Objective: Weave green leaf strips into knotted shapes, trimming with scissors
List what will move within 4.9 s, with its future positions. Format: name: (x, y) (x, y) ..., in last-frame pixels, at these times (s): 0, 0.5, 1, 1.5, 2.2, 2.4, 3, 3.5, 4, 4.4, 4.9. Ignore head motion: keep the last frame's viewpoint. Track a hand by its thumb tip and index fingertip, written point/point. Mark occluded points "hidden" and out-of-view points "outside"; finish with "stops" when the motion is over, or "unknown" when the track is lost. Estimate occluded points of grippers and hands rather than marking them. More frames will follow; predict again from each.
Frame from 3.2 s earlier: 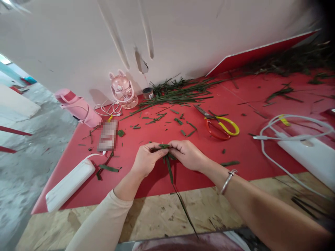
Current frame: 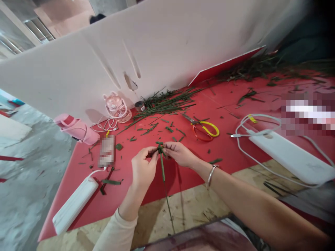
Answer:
woven green leaf knot with long stem: (160, 149) (161, 151) (161, 154) (161, 152) (160, 152) (160, 156) (159, 157) (159, 150) (157, 153) (152, 148) (160, 157)
left hand: (158, 152)/(157, 149) (153, 153)/(150, 143) (157, 155)/(154, 146) (157, 155)/(150, 144) (154, 153)/(149, 146) (151, 153)/(145, 149) (156, 154)/(152, 147) (157, 156)/(160, 151) (158, 157)/(162, 157) (155, 151)/(155, 154) (162, 160)/(164, 157)
right hand: (161, 150)/(163, 154) (163, 154)/(163, 156) (163, 156)/(166, 160) (162, 153)/(166, 158) (163, 155)/(164, 158) (162, 159)/(164, 161) (161, 159)/(163, 163) (161, 153)/(164, 158) (158, 158)/(162, 162) (176, 134)/(177, 133) (162, 157)/(160, 155)

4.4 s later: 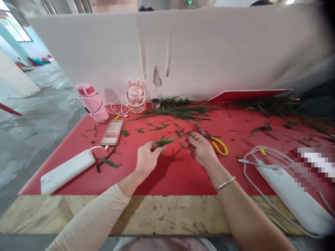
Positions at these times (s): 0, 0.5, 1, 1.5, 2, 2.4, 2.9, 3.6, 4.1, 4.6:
woven green leaf knot with long stem: (162, 143) (169, 153) (169, 153) (166, 151) (165, 149) (161, 147) stops
left hand: (165, 147)/(162, 149) (168, 157)/(171, 155) (170, 157)/(171, 158) (165, 154)/(167, 155) (167, 153)/(166, 155) (162, 151)/(160, 153) (162, 148)/(162, 152) (162, 147)/(162, 151) (160, 145)/(161, 147) (162, 148)/(164, 147)
right hand: (189, 138)/(190, 137) (171, 154)/(169, 152) (172, 154)/(169, 150) (172, 156)/(169, 145) (176, 149)/(171, 144) (175, 150)/(174, 141) (186, 147)/(194, 134) (165, 148)/(162, 158) (164, 148)/(164, 154) (162, 148)/(161, 145)

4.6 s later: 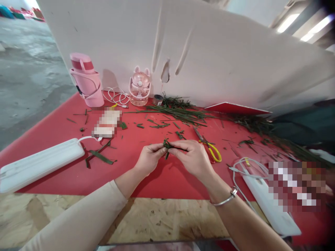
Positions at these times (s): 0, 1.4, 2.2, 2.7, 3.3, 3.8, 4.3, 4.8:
woven green leaf knot with long stem: (167, 146) (164, 144) (165, 146) (163, 141) (165, 142) (165, 145) (172, 152) (173, 153)
left hand: (169, 149)/(170, 148) (166, 146)/(166, 145) (168, 148)/(168, 147) (164, 144)/(163, 143) (166, 145)/(163, 144) (165, 148)/(163, 148) (172, 155)/(170, 152) (175, 157)/(174, 153)
right hand: (169, 149)/(167, 145) (167, 145)/(165, 144) (165, 146)/(166, 148) (172, 151)/(169, 158) (175, 150)/(171, 150) unknown

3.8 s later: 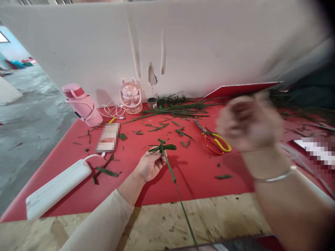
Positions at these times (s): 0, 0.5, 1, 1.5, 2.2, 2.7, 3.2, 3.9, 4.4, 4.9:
woven green leaf knot with long stem: (162, 148) (171, 153) (172, 155) (171, 153) (174, 153) (173, 151) (170, 153) (172, 155) (170, 152) (168, 153)
left hand: (163, 151)/(162, 152) (171, 157)/(169, 154) (173, 159)/(173, 154) (169, 155)/(168, 150) (171, 155)/(171, 152) (171, 155)/(167, 152) (172, 157)/(169, 154) (174, 157)/(174, 153) (172, 155)/(171, 151) (170, 154)/(169, 151)

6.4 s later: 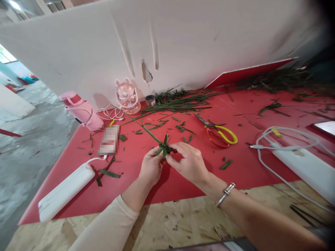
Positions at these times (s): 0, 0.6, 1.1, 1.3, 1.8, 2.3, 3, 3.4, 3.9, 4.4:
woven green leaf knot with long stem: (165, 148) (149, 138) (151, 139) (150, 140) (147, 126) (167, 133) (162, 142) (165, 149) (168, 148) (165, 144)
scissors with red and yellow handles: (217, 132) (217, 132) (214, 132) (214, 131) (167, 176) (187, 180) (210, 141) (212, 145) stops
left hand: (166, 151)/(165, 147) (153, 143)/(151, 143) (152, 143)/(151, 143) (152, 145)/(151, 144) (148, 130)/(148, 130) (162, 138)/(164, 133) (161, 147)/(162, 148) (163, 150)/(165, 157) (164, 150)/(166, 154) (164, 147)/(166, 150)
right hand: (168, 154)/(166, 150) (203, 135)/(206, 123) (214, 133)/(213, 128) (209, 134)/(214, 134) (167, 172)/(165, 152) (191, 154)/(168, 167) (207, 142)/(210, 134) (175, 147)/(172, 148) (173, 150)/(177, 156) (172, 147)/(169, 149)

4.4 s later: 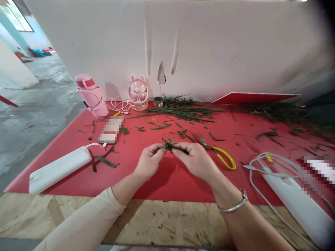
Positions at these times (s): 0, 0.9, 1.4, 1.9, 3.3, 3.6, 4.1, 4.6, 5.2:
woven green leaf knot with long stem: (169, 145) (168, 143) (168, 145) (170, 145) (171, 150) (172, 146) (176, 154) (177, 160) (171, 157)
left hand: (167, 147)/(167, 151) (163, 148)/(169, 149) (168, 151)/(169, 151) (168, 150)/(169, 150) (171, 154)/(171, 153) (166, 149)/(170, 149) (162, 151)/(171, 153) (172, 160)/(172, 159) (171, 161)/(171, 158)
right hand: (175, 149)/(171, 150) (169, 152)/(167, 159) (173, 151)/(174, 162) (176, 148)/(174, 154) (172, 150)/(173, 152) (173, 148)/(173, 152) (173, 154)/(173, 153) (176, 156)/(176, 154) (178, 147)/(172, 144)

